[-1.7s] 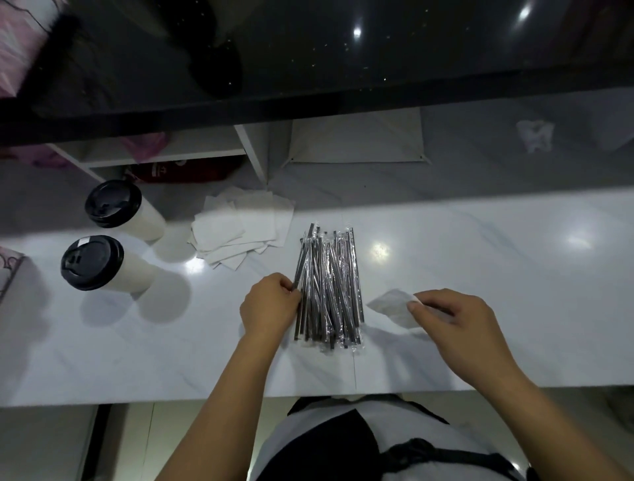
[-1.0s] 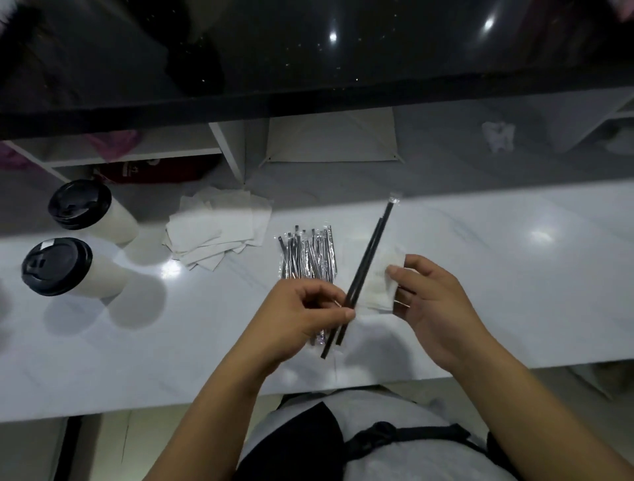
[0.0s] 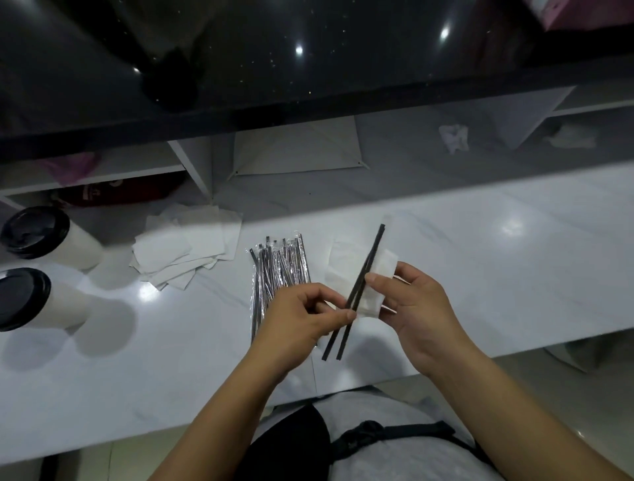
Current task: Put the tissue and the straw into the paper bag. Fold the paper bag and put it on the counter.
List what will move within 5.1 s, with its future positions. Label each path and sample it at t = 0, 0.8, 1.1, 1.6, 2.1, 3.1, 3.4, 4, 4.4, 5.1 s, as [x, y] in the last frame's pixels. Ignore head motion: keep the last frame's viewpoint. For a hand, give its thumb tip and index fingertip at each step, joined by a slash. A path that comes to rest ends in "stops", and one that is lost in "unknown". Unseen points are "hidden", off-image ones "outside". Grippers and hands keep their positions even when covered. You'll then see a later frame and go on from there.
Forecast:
white tissue: [361, 278] [359, 289] [361, 302] [386, 295] [370, 319] outside outside outside outside hidden
pair of wrapped black straws: [358, 291] [362, 300] [361, 308] [381, 286] [360, 324] outside outside outside outside hidden
left hand: [355, 314]/[348, 309] [363, 310]/[357, 281] [355, 312]/[355, 290] [369, 309]/[380, 282] [365, 337]/[362, 313] outside outside outside outside outside
right hand: [367, 279]/[363, 270] [364, 290]/[359, 272] [371, 295]/[365, 286] [402, 274]/[381, 283] [365, 305]/[357, 305] outside outside outside outside outside

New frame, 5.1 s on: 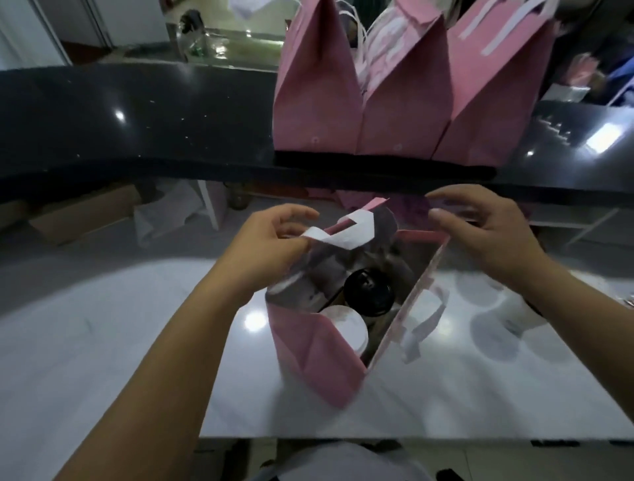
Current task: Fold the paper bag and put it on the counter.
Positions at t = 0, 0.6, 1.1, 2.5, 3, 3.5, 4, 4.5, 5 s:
pink cat-print paper bag: [352, 307] [330, 306] [355, 308] [370, 309] [380, 303] [390, 306] [393, 328] [405, 339] [412, 358]
left hand: [313, 242]/[323, 214] [253, 346]/[246, 318] [410, 392]/[355, 326] [371, 282]/[378, 275] [372, 275]/[378, 261] [378, 260]/[364, 254] [371, 274]/[397, 275] [420, 304]/[419, 295] [457, 330]/[451, 312]
right hand: [431, 214]/[424, 199] [440, 234]/[411, 259] [461, 258]/[424, 265] [462, 245]/[454, 236] [467, 236]/[473, 225] [478, 233]/[476, 217] [496, 254]/[499, 255] [517, 281]/[519, 260] [526, 309]/[508, 310]

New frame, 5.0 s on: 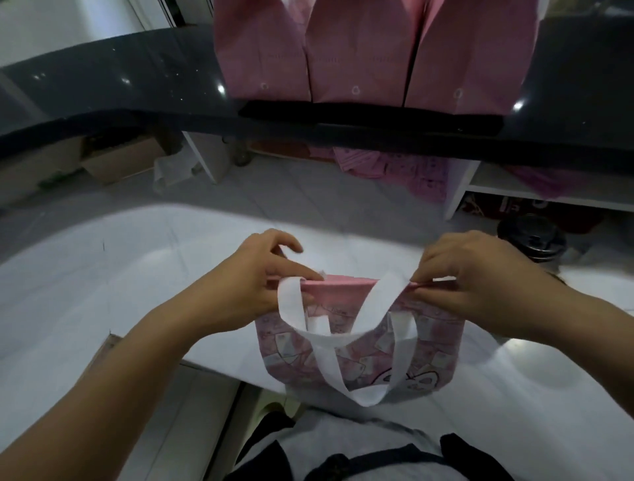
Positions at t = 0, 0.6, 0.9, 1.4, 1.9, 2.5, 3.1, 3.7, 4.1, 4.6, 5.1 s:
pink cat-print paper bag: [359, 335] [355, 346] [342, 346] [326, 343] [298, 326] [286, 301] [275, 293] [274, 283] [271, 279] [306, 280] [346, 327]
left hand: [315, 296]/[328, 278] [292, 298]/[309, 281] [270, 294]/[286, 288] [254, 290]/[276, 276] [248, 252]/[270, 248] [221, 303]/[253, 277] [236, 296]/[240, 291] [230, 312]/[232, 311] [212, 302]/[229, 290] [256, 261]/[274, 257] [282, 307]/[302, 298]
right hand: [411, 290]/[407, 291] [398, 300]/[405, 314] [405, 306]/[400, 315] [425, 329]/[426, 312] [402, 332]/[424, 342] [409, 248]/[403, 217] [269, 368]/[270, 389] [312, 383]/[298, 399] [342, 384]/[329, 391] [358, 299]/[355, 300] [416, 349]/[383, 331]

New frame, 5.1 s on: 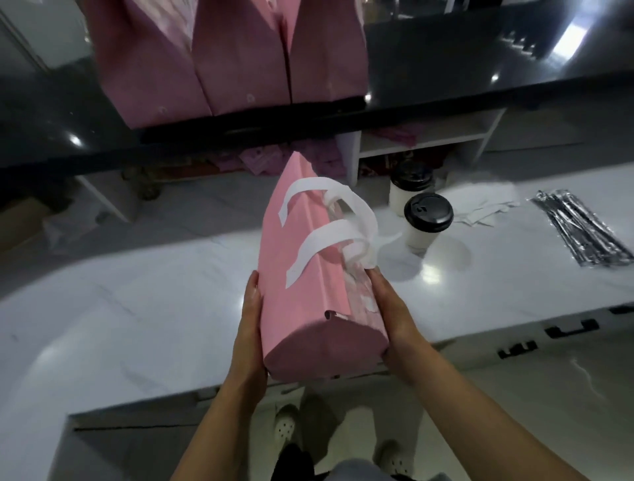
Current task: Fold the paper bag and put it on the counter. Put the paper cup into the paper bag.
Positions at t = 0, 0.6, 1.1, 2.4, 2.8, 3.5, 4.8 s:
pink cat-print paper bag: [317, 276] [517, 131] [519, 10] [413, 11] stops
left hand: [262, 279]/[271, 274] [442, 146]/[457, 140] [455, 8]/[472, 20] [454, 62]/[413, 60] [457, 270]/[409, 266] unknown
right hand: [371, 265]/[344, 269] [606, 124]/[536, 127] outside [486, 61]/[484, 27] [492, 250]/[451, 217] outside unknown

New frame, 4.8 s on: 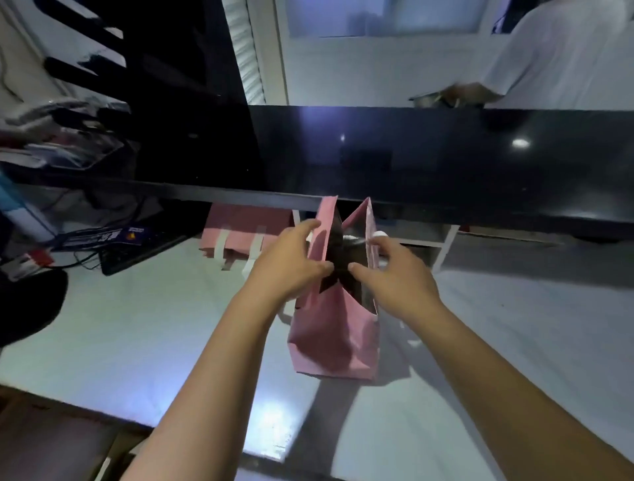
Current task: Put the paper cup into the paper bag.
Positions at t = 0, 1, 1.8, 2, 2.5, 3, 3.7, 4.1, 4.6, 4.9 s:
left hand: [335, 266]/[323, 218] outside unknown
right hand: [351, 261]/[367, 233] outside unknown

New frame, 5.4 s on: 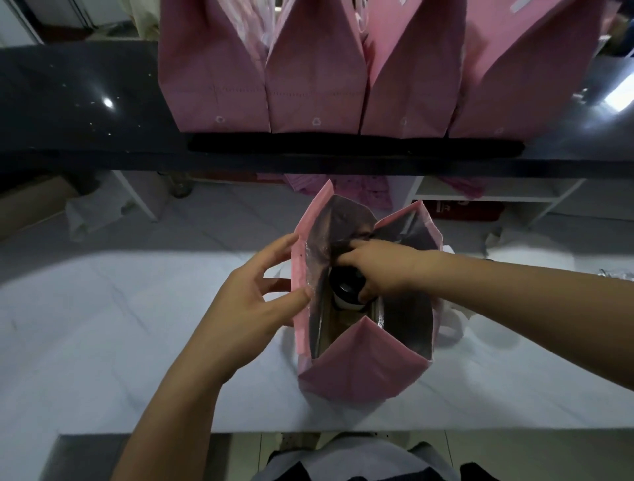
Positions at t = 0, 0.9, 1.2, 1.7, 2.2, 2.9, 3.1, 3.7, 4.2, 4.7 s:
pink cat-print paper bag: [365, 303] [368, 304] [361, 307] [347, 305] [353, 302] [362, 303] [364, 303] [363, 316] stops
white paper cup with black lid: [486, 285] [488, 287] [491, 286] [508, 214] [333, 320] [342, 348] [345, 352] hidden hidden hidden
left hand: [310, 284]/[304, 229] [385, 301]/[387, 262] [387, 317]/[396, 285] [357, 356]/[340, 256] [325, 393]/[307, 251] [320, 400]/[302, 255] [324, 396]/[304, 254] [341, 382]/[323, 259] [564, 443]/[546, 289] outside
right hand: [357, 298]/[331, 266] [481, 303]/[468, 255] [488, 301]/[463, 259] [512, 246]/[477, 152] [340, 334]/[299, 294] [357, 360]/[318, 329] [360, 364]/[323, 335] [356, 309]/[336, 281] outside/[632, 396] outside

